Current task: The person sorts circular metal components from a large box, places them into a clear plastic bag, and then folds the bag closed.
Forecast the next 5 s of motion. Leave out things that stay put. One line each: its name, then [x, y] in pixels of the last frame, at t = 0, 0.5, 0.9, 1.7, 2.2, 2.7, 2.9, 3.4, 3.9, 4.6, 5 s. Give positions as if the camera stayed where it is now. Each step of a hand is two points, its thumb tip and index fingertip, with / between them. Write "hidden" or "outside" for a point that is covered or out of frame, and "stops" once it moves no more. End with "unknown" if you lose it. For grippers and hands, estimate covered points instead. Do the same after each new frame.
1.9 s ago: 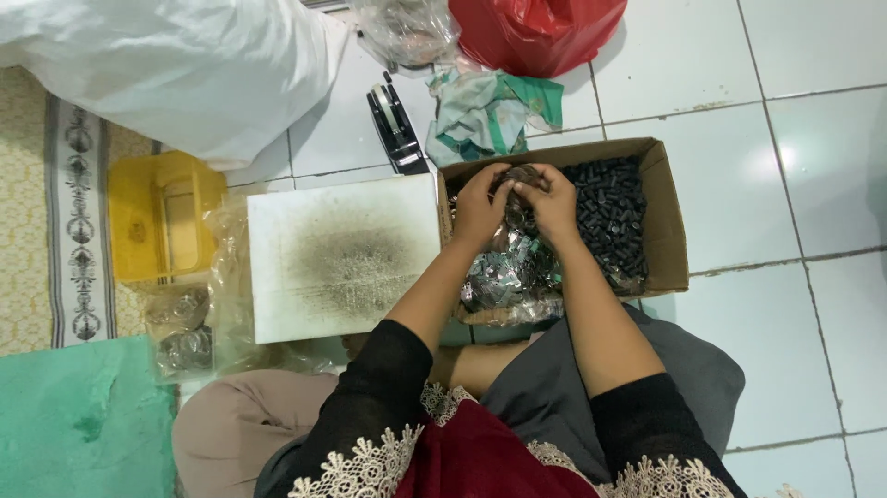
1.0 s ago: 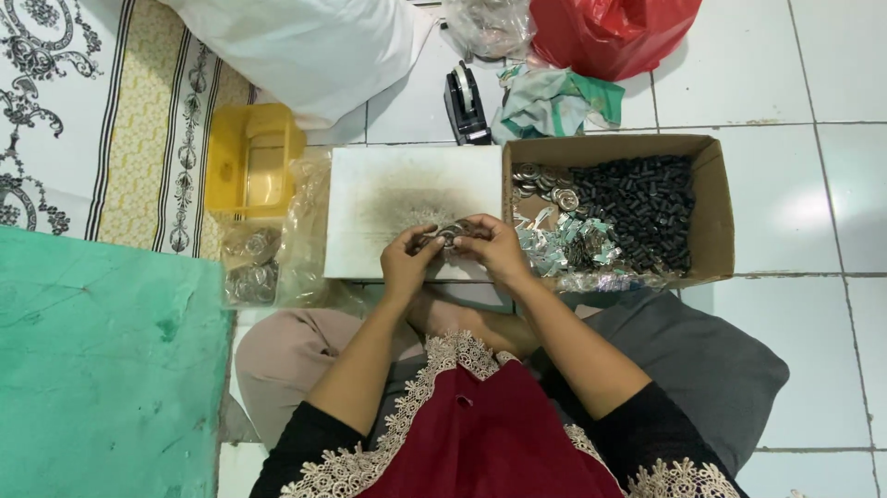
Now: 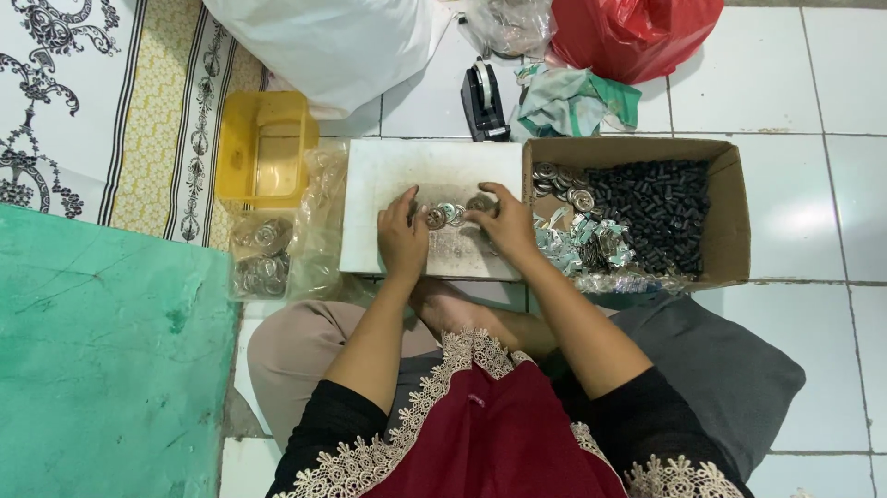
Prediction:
bunch of round metal discs: hidden hidden hidden [587, 200] [583, 187] [584, 186] [584, 183] [582, 173] [496, 217] [446, 219] [443, 220]
left hand: [422, 209]/[414, 188] [493, 209]/[496, 192] [574, 199]/[581, 192] [577, 179]/[579, 178] [589, 175]/[586, 164] [585, 172]/[580, 160] [588, 168]/[583, 154] [584, 157]/[575, 149] [492, 208]/[488, 204] [426, 217]/[424, 193] [416, 209]/[415, 184]
right hand: [459, 217]/[477, 190] [606, 194]/[611, 182] [584, 199]/[587, 185] [595, 193]/[598, 181] [587, 189]/[591, 175] [596, 184]/[602, 172] [601, 179]/[606, 170] [607, 173]/[614, 164] [523, 212]/[526, 198] [460, 218]/[459, 199] [464, 216]/[460, 197]

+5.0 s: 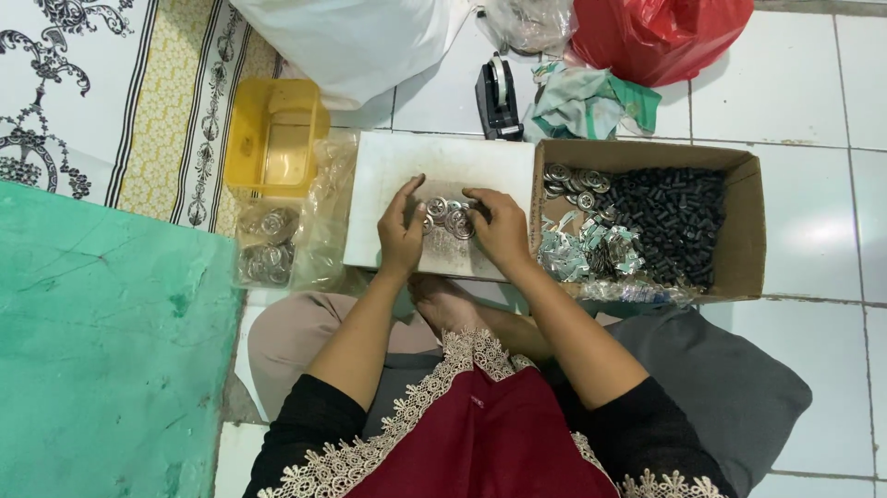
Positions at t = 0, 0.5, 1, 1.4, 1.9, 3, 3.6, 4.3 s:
bunch of round metal discs: hidden hidden hidden hidden hidden [613, 162] [455, 237] [436, 209]
left hand: [421, 204]/[421, 178] [500, 204]/[499, 195] [587, 197]/[605, 169] [585, 180]/[591, 171] [586, 170]/[598, 161] [613, 162]/[606, 150] [445, 236]/[436, 221] [428, 218]/[427, 205]
right hand: [470, 213]/[467, 193] [609, 187]/[611, 168] [601, 193]/[600, 174] [598, 189]/[601, 176] [603, 177]/[603, 170] [611, 164]/[623, 162] [465, 248]/[472, 233] [439, 217]/[449, 208]

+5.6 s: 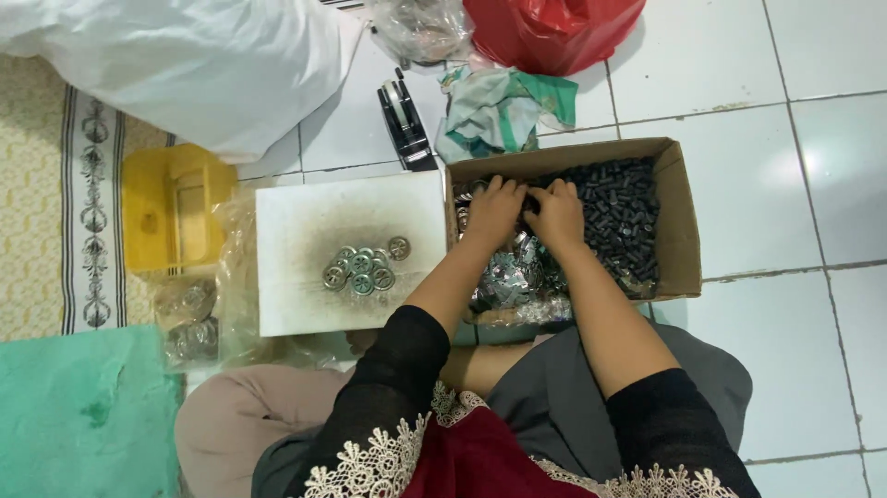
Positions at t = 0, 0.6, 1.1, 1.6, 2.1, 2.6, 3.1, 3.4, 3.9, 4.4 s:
bunch of round metal discs: hidden [525, 197] [525, 189] [518, 186] [419, 287] [359, 288] [350, 276] hidden hidden hidden
left hand: [511, 210]/[523, 190] [510, 205]/[512, 190] [506, 185]/[510, 174] [505, 184]/[503, 172] [406, 295]/[394, 276] [354, 292]/[344, 282] [321, 280]/[314, 268] [306, 277]/[299, 264] [474, 250]/[478, 236] [499, 204]/[502, 197]
right hand: [529, 213]/[532, 196] [527, 203]/[529, 193] [532, 195]/[537, 179] [528, 188]/[534, 174] [432, 287]/[432, 264] [368, 294]/[374, 280] [367, 274]/[366, 251] [422, 258]/[408, 240] [547, 211]/[544, 196] [521, 216]/[514, 191]

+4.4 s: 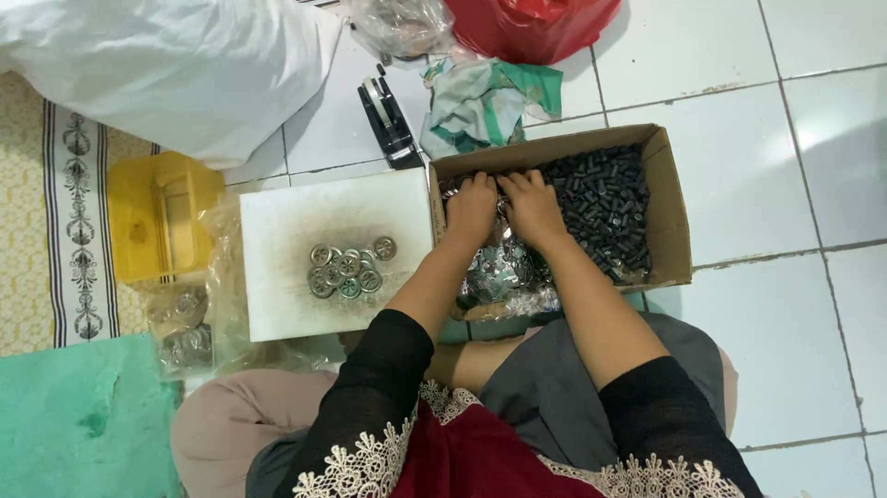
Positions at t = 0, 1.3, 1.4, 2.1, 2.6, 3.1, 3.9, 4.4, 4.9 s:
bunch of round metal discs: hidden [492, 189] [482, 200] [357, 319] [329, 281] [329, 280] hidden hidden hidden
left hand: [485, 196]/[487, 189] [499, 189]/[484, 170] [482, 203]/[470, 186] [355, 318]/[344, 307] [314, 292]/[298, 276] [278, 284]/[263, 272] [456, 247]/[459, 233] [491, 197]/[496, 186] [490, 190]/[492, 185]
right hand: [507, 207]/[499, 182] [502, 183]/[501, 174] [489, 197]/[489, 187] [368, 319]/[371, 303] [355, 276]/[351, 252] [362, 264]/[347, 242] [528, 198]/[525, 183] [510, 213]/[516, 198] [510, 210]/[512, 203]

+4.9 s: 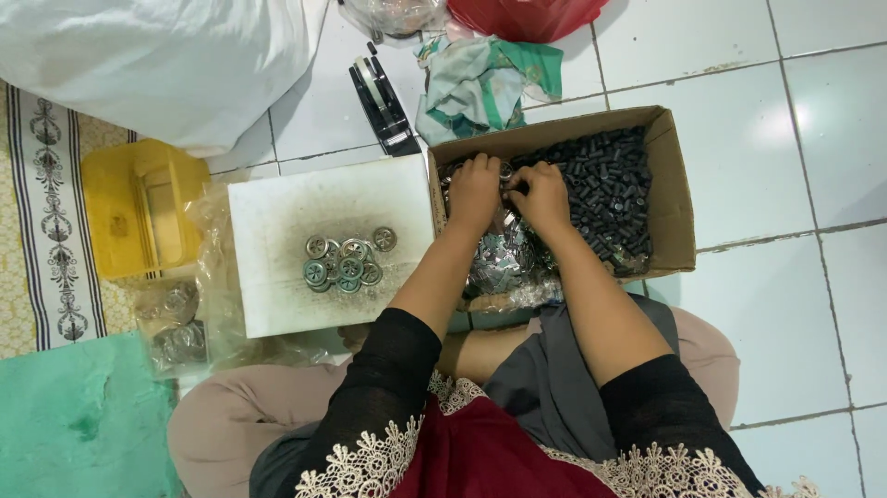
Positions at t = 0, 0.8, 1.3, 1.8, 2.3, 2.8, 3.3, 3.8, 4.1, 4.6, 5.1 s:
bunch of round metal discs: [507, 183] [470, 190] [377, 300] [337, 264] [330, 269] hidden hidden hidden hidden hidden hidden
bunch of round metal discs: hidden hidden hidden hidden hidden hidden hidden hidden hidden [505, 180] [472, 184]
left hand: [491, 173]/[494, 168] [480, 205]/[458, 191] [362, 308]/[353, 291] [319, 282]/[297, 256] [273, 279]/[262, 258] [318, 271]/[310, 253] [489, 211]/[484, 206] [493, 185]/[493, 167] [492, 186]/[487, 181] [493, 183]/[492, 183] [468, 183]/[453, 178]
right hand: [512, 194]/[514, 186] [485, 199]/[487, 183] [382, 306]/[385, 288] [349, 263]/[352, 241] [359, 259]/[346, 240] [470, 217]/[458, 206] [516, 182]/[510, 168] [504, 185]/[500, 179] [501, 191]/[495, 176] [509, 181]/[502, 171] [478, 184]/[482, 161]

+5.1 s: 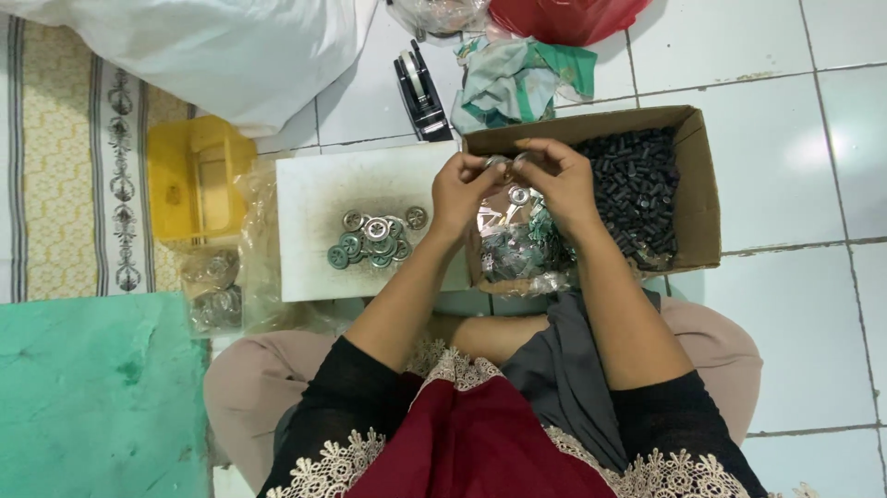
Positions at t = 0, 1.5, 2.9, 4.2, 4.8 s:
bunch of round metal discs: [507, 166] [354, 235] hidden hidden hidden
clear plastic bag: hidden hidden [258, 249] [302, 267] [251, 342]
left hand: [504, 164]/[489, 160] [331, 242]/[321, 222] [264, 277]/[258, 266] [274, 332]/[251, 286] [203, 333]/[195, 330]
right hand: [512, 166]/[518, 145] [371, 228]/[363, 208] [266, 269]/[249, 254] [329, 214]/[340, 207] [267, 307]/[268, 290]

